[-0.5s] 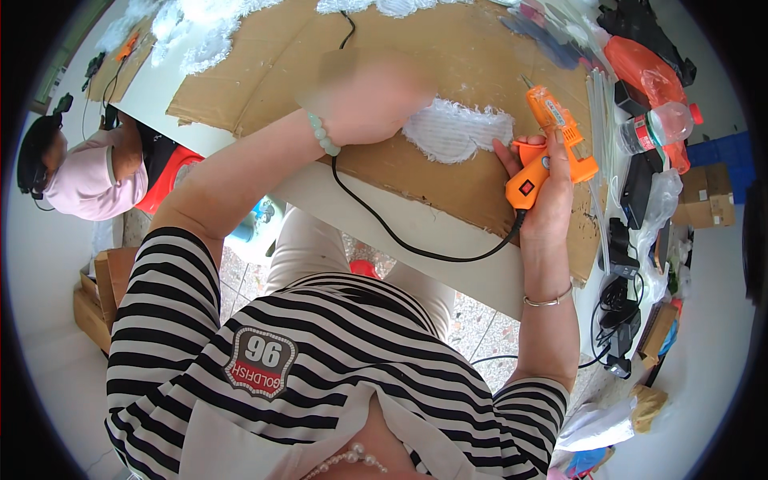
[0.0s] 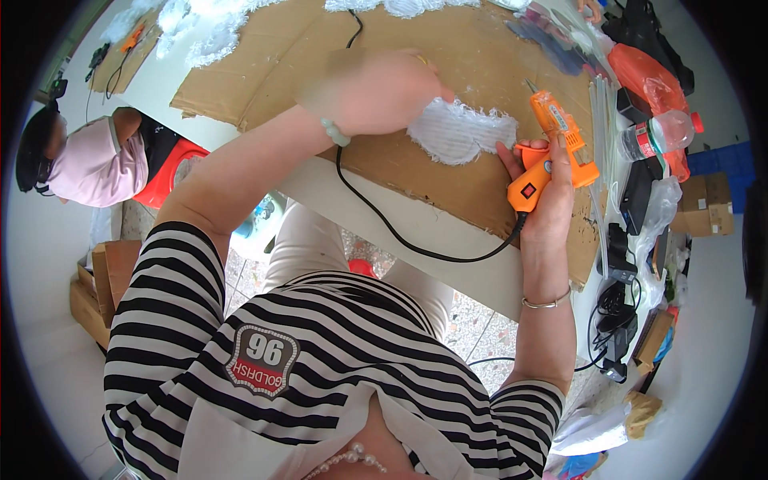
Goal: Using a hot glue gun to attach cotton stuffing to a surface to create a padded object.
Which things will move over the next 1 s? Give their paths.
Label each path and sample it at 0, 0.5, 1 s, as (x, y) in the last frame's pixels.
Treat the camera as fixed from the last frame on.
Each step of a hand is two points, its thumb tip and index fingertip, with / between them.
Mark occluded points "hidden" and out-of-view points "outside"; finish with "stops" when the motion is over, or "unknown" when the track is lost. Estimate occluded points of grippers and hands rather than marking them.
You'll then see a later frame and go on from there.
left hand: (424, 92)/(446, 98) (415, 100)/(417, 103) (409, 88)/(414, 86)
right hand: (561, 139)/(542, 138) (559, 139)/(543, 136) (570, 151)/(544, 148)

